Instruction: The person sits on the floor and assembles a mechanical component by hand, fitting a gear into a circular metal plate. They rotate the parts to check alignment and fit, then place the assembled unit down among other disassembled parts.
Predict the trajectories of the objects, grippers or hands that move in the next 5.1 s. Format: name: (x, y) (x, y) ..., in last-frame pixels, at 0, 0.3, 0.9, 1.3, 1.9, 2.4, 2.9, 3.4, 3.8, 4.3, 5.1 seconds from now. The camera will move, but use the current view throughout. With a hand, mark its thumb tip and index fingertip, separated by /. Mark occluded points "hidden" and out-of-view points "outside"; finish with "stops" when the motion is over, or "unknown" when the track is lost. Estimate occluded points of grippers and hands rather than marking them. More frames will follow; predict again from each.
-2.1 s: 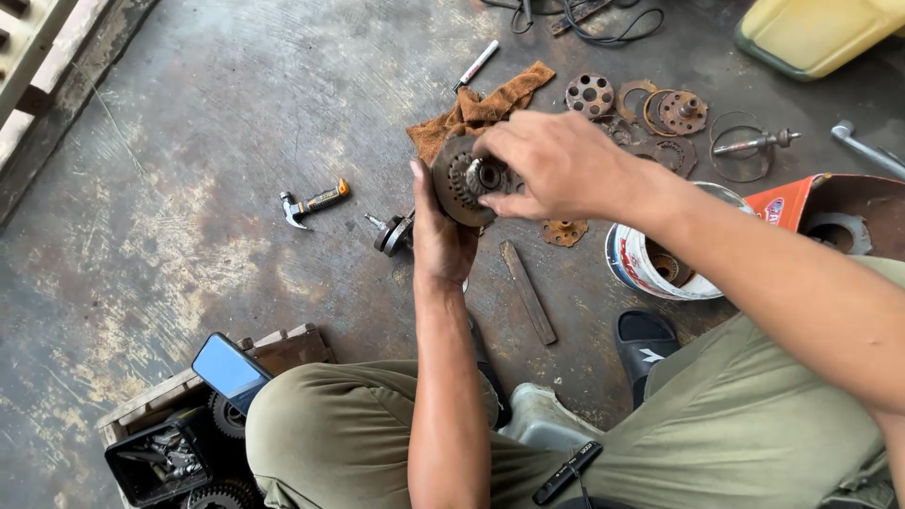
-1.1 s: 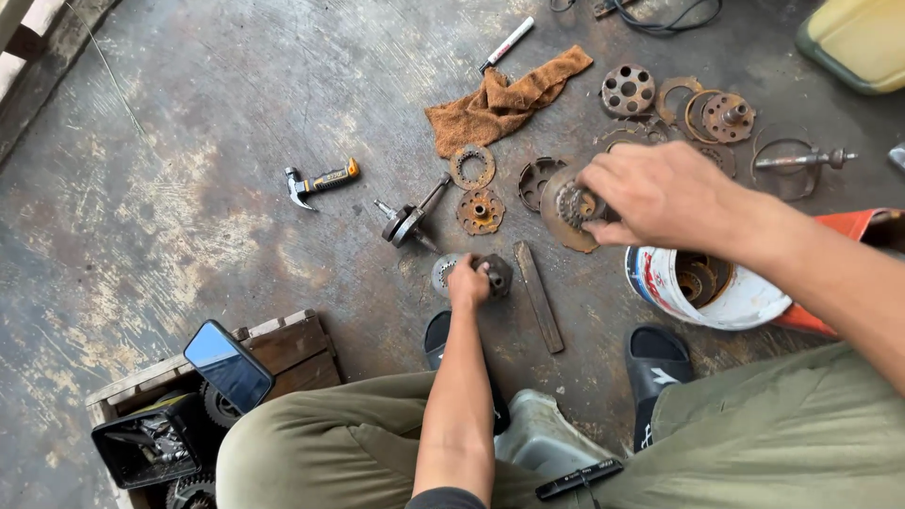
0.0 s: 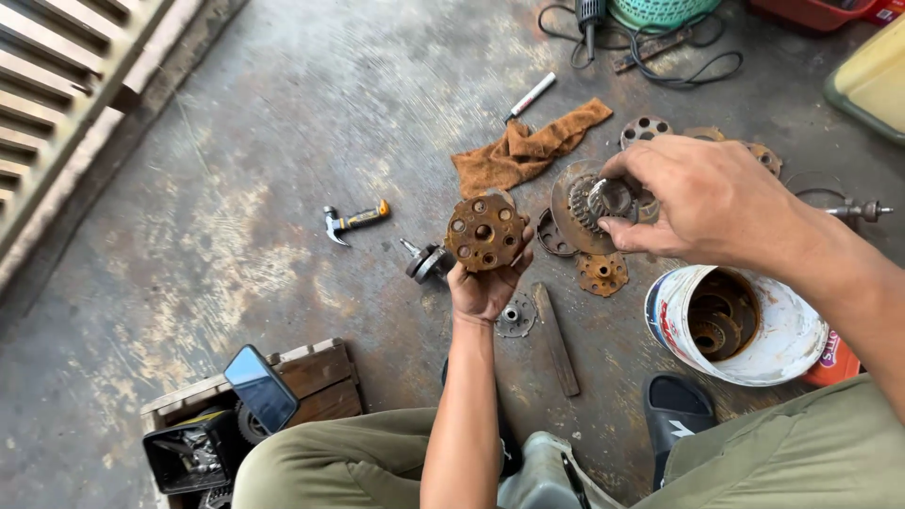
gear with round metal disc: (591, 206) (609, 223) (608, 238) (606, 234) (577, 255) (561, 257) (559, 263) (559, 279) (559, 278) (556, 279) (552, 284)
orange rusty hub plate: (485, 233) (490, 254) (518, 284) (520, 288) (526, 253) (535, 262) (529, 269) (530, 281) (530, 281) (527, 281) (521, 283)
left hand: (470, 247)/(496, 210) (469, 272)/(500, 220) (504, 296)/(515, 257) (506, 303)/(519, 265) (553, 283)/(501, 219) (556, 316)/(527, 229) (566, 319)/(517, 223) (570, 342)/(525, 224) (571, 339)/(525, 224) (567, 341)/(522, 223) (556, 346)/(517, 227)
right hand: (614, 226)/(618, 171) (634, 243)/(639, 186) (631, 258)/(634, 203) (630, 256)/(633, 201) (602, 277)/(593, 222) (576, 280)/(579, 233) (591, 284)/(580, 237) (589, 301)/(579, 249) (589, 299)/(580, 248) (582, 298)/(583, 250) (581, 306)/(580, 257)

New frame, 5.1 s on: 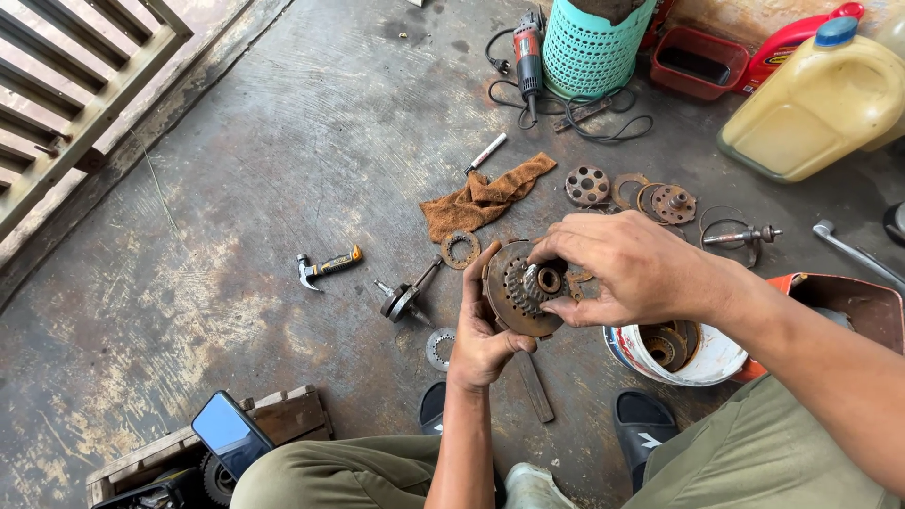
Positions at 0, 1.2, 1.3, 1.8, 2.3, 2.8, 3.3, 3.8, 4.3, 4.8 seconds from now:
gear with round metal disc: (526, 287) (537, 282) (538, 283) (540, 279) (545, 265) (556, 268) (587, 230) (624, 248) (793, 216) (867, 233)
orange rusty hub plate: (498, 294) (526, 301) (527, 302) (528, 298) (534, 276) (542, 279) (511, 261) (479, 295) (474, 303) (474, 303)
left hand: (534, 347)/(490, 246) (584, 318)/(485, 290) (584, 318)/(485, 291) (579, 315)/(487, 282) (577, 310)/(504, 232) (585, 316)/(514, 232) (508, 280)/(484, 234) (474, 305)/(461, 286) (632, 220)/(620, 208) (660, 219)/(666, 206)
right hand: (552, 303)/(548, 261) (565, 273)/(530, 255) (567, 273)/(532, 255) (564, 265)/(533, 249) (574, 274)/(550, 240) (590, 277)/(566, 241) (607, 246)/(602, 209) (649, 265)/(644, 221) (809, 239)/(837, 188) (884, 263)/outside

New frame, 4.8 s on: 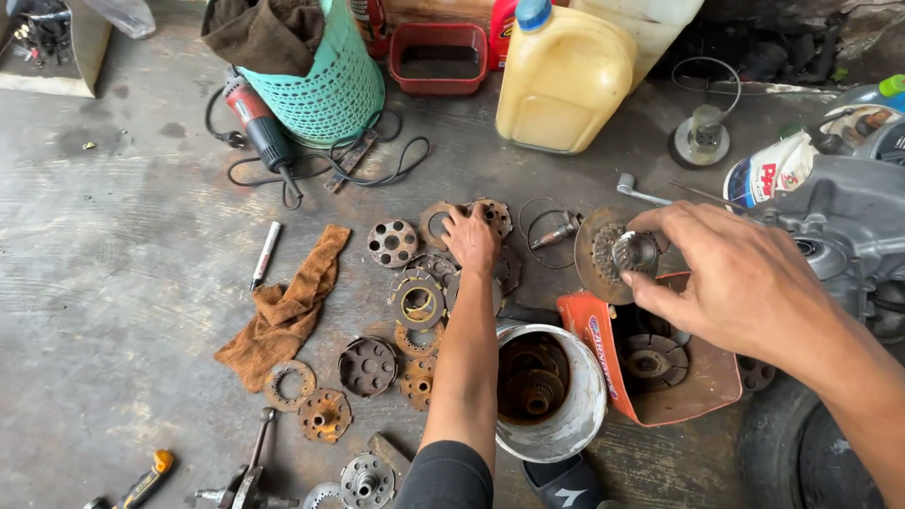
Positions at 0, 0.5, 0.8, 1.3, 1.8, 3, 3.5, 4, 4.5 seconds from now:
gear with round metal disc: (617, 254) (601, 269) (531, 419) outside outside outside outside outside outside
brown perforated plate with shaft: (489, 219) (492, 272) (449, 505) outside outside outside outside outside hidden
left hand: (481, 229)/(480, 213) (503, 269)/(440, 225) (473, 466)/(408, 377) outside/(352, 508) outside outside/(369, 499) outside/(390, 490) outside/(374, 488) outside/(365, 491)
right hand: (641, 283)/(648, 225) (628, 295)/(635, 244) (577, 445)/(573, 384) outside outside/(422, 497) outside outside outside outside

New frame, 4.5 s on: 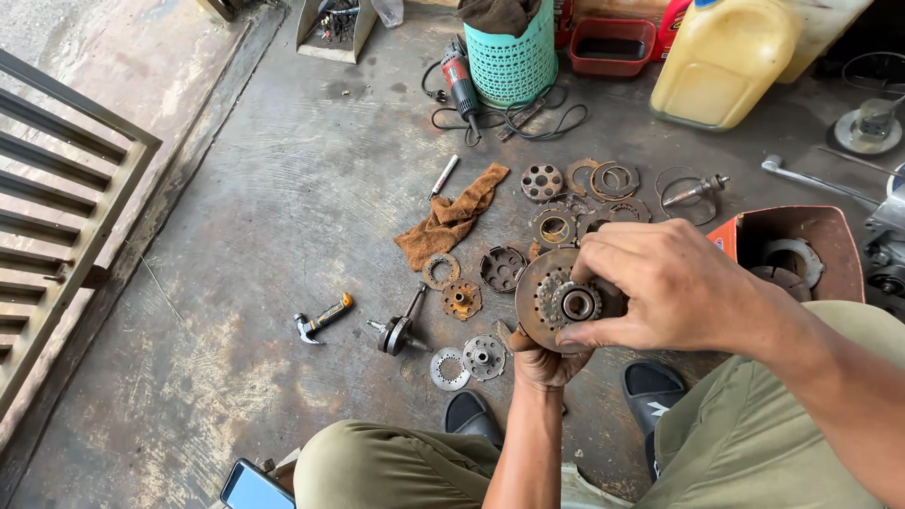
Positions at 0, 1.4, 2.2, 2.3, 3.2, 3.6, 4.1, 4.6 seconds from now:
gear with round metal disc: (563, 300) (551, 302) (560, 295) (560, 293) (542, 254) (494, 220) (526, 342) (531, 344)
brown perforated plate with shaft: hidden hidden (555, 315) (555, 313) (524, 282) (403, 293) (409, 311) (422, 308)
left hand: (512, 346)/(519, 256) (512, 339)/(537, 254) (538, 335)/(531, 260) (544, 332)/(532, 264) (515, 309)/(493, 250) (363, 306)/(373, 268) (366, 313)/(385, 281) (376, 304)/(405, 271)
right hand: (572, 332)/(595, 281) (576, 329)/(560, 283) (586, 291)/(565, 260) (588, 287)/(564, 260) (551, 246)/(540, 223) (494, 242)/(509, 207) (525, 338)/(528, 325) (528, 342)/(533, 334)

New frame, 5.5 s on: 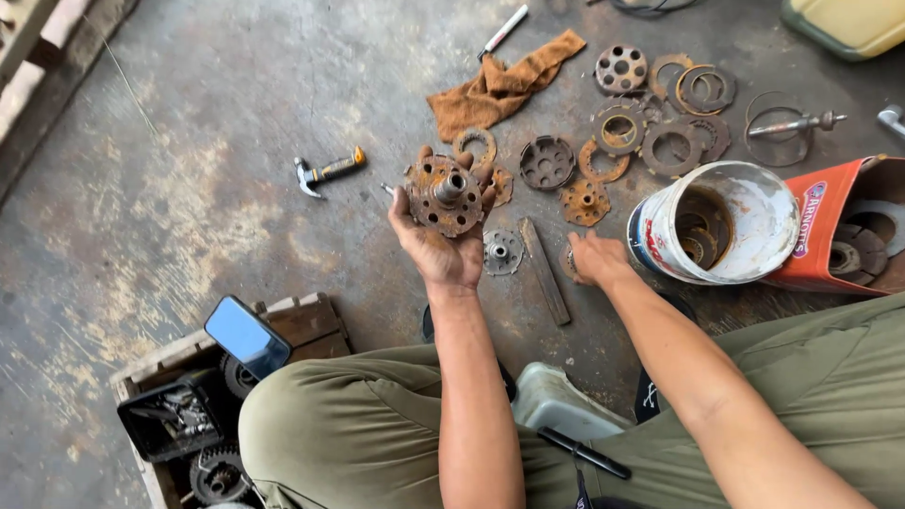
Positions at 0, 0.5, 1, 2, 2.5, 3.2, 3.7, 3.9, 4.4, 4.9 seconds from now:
gear with round metal disc: (575, 262) (572, 257) (489, 243) (482, 243) (491, 239) (465, 201) stops
brown perforated plate with shaft: (443, 197) (432, 205) (390, 227) (372, 213) (379, 226) (410, 216) (420, 218) stops
left hand: (390, 189)/(422, 150) (382, 202)/(416, 176) (336, 229)/(370, 197) (382, 233)/(351, 174) (371, 249)/(354, 175) (463, 274)/(385, 171) stops
right hand: (577, 278)/(578, 238) (574, 263)/(582, 234) (493, 257)/(491, 231) (495, 254)/(489, 229) (497, 248)/(506, 219) (491, 227)/(478, 175) (487, 232)/(477, 184) stops

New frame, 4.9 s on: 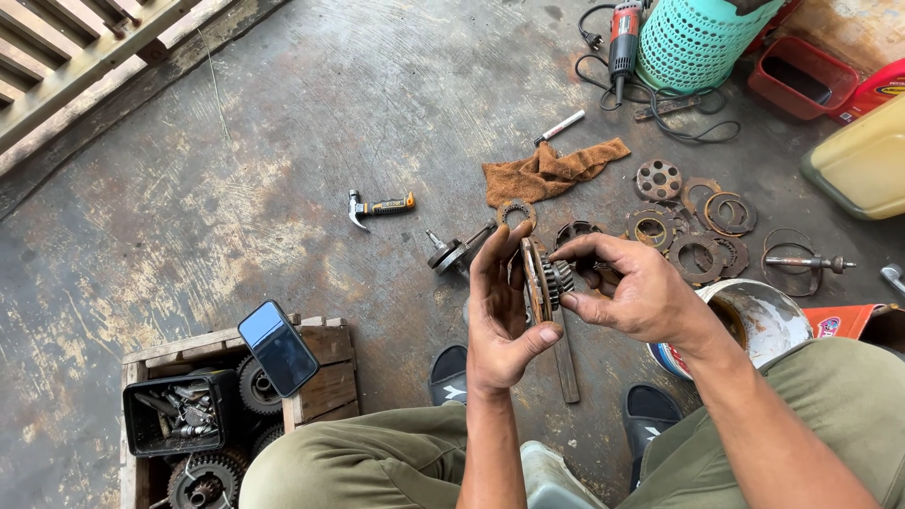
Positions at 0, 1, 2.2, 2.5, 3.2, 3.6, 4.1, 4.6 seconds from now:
gear with round metal disc: (549, 281) (555, 293) (542, 294) (593, 253) (586, 322) stops
brown perforated plate with shaft: (532, 284) (510, 286) (514, 283) (511, 282) (471, 273) (470, 270) (476, 271) (480, 248)
flat metal bar: (566, 368) (566, 368) (566, 368) (566, 368) (566, 368) (562, 322) (556, 330) (683, 273)
left hand: (570, 343)/(503, 232) (488, 310)/(510, 234) (494, 288)/(521, 236) (467, 277)/(491, 234) (433, 268)/(447, 241) (436, 262)/(448, 238) (470, 270)/(459, 249) (487, 243)/(464, 234)
right hand: (563, 306)/(558, 263) (545, 308)/(566, 270) (549, 304)/(576, 274) (603, 255)/(631, 235) (580, 331)/(606, 311) (548, 348)/(545, 336) (543, 352)/(558, 320) (582, 261)/(576, 216)

